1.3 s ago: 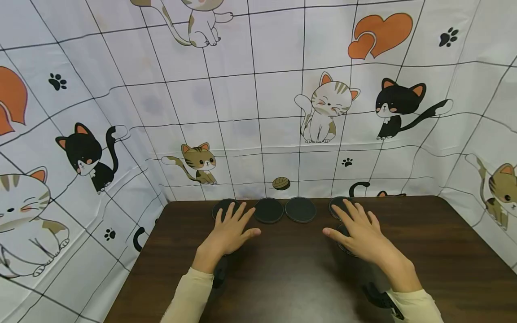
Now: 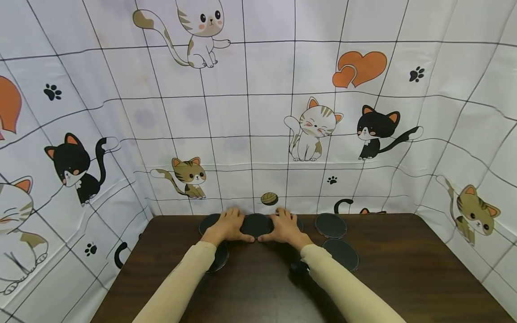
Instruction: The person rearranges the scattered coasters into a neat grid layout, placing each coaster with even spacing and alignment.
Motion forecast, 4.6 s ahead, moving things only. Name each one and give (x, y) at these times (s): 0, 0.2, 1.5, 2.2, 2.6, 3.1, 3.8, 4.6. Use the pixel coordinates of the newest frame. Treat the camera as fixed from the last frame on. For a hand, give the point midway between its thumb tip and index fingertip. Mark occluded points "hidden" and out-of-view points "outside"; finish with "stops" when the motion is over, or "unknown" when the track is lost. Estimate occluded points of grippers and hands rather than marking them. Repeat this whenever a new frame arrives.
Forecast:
round black coaster: (257, 226) (257, 226) (258, 246) (256, 264) (256, 264) (255, 265) (255, 271) (255, 271)
round black coaster: (296, 223) (296, 223) (296, 223) (296, 223) (296, 223) (296, 223) (296, 223) (286, 227)
left hand: (251, 228) (251, 228) (249, 249) (247, 267) (248, 267) (247, 266) (272, 226) (280, 227)
right hand: (265, 227) (264, 227) (270, 248) (267, 267) (268, 268) (269, 265) (291, 228) (298, 228)

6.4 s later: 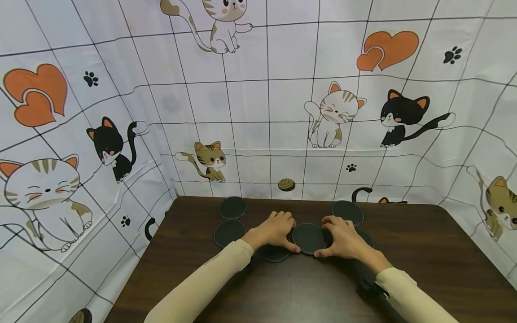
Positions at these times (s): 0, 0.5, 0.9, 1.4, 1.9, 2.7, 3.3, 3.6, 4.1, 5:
round black coaster: (309, 239) (309, 242) (309, 244) (309, 244) (320, 253) stops
round black coaster: (364, 240) (364, 240) (364, 240) (364, 240) (364, 240) (365, 243) (362, 246) (357, 249) (352, 251) (349, 251)
left hand: (299, 240) (298, 242) (297, 243) (297, 243) (327, 231) (347, 239) (343, 245) (340, 248) stops
right hand: (319, 240) (319, 244) (318, 246) (318, 244) (349, 232) (367, 244) (365, 248) (362, 251) stops

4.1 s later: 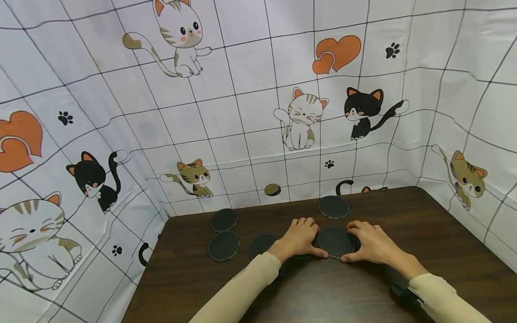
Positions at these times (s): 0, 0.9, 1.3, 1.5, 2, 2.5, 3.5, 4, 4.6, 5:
round black coaster: (334, 207) (334, 207) (334, 207) (334, 207) (334, 207) (333, 209) (334, 208) (339, 216) (344, 274) (344, 281)
left hand: (324, 245) (325, 243) (329, 232) (328, 221) (324, 213) (326, 213) (326, 214) (328, 219) (328, 280) (326, 289)
right hand: (345, 244) (345, 240) (344, 229) (343, 222) (346, 215) (344, 211) (344, 211) (350, 221) (356, 276) (356, 284)

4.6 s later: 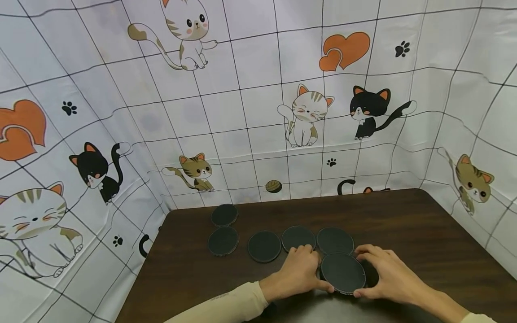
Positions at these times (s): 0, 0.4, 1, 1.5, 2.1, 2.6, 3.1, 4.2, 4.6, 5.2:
round black coaster: (343, 274) (343, 281) (339, 284) stops
left hand: (327, 279) (325, 288) (294, 255) (257, 239) (224, 226) (220, 217) (221, 222) (216, 218) stops
right hand: (355, 276) (355, 284) (334, 258) (296, 245) (265, 226) (242, 219) (236, 217) (235, 217) (236, 218) (237, 213)

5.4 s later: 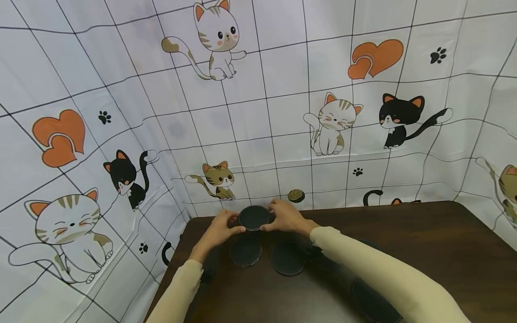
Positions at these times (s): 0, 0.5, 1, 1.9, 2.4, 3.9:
round black coaster: (254, 218) (285, 243) (320, 290) (331, 291) (328, 289) (321, 292)
left hand: (245, 222) (275, 250) (306, 297) (315, 301) (312, 298) (236, 246)
right hand: (266, 219) (300, 246) (335, 294) (346, 301) (343, 293) (262, 237)

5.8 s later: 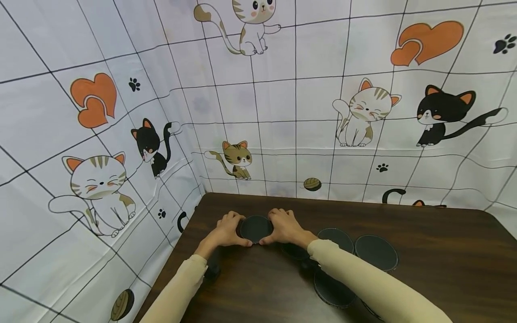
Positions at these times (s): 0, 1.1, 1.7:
round black coaster: (255, 229) (284, 283) (292, 281)
left hand: (251, 230) (277, 287) (284, 286)
right hand: (265, 230) (295, 285) (304, 283)

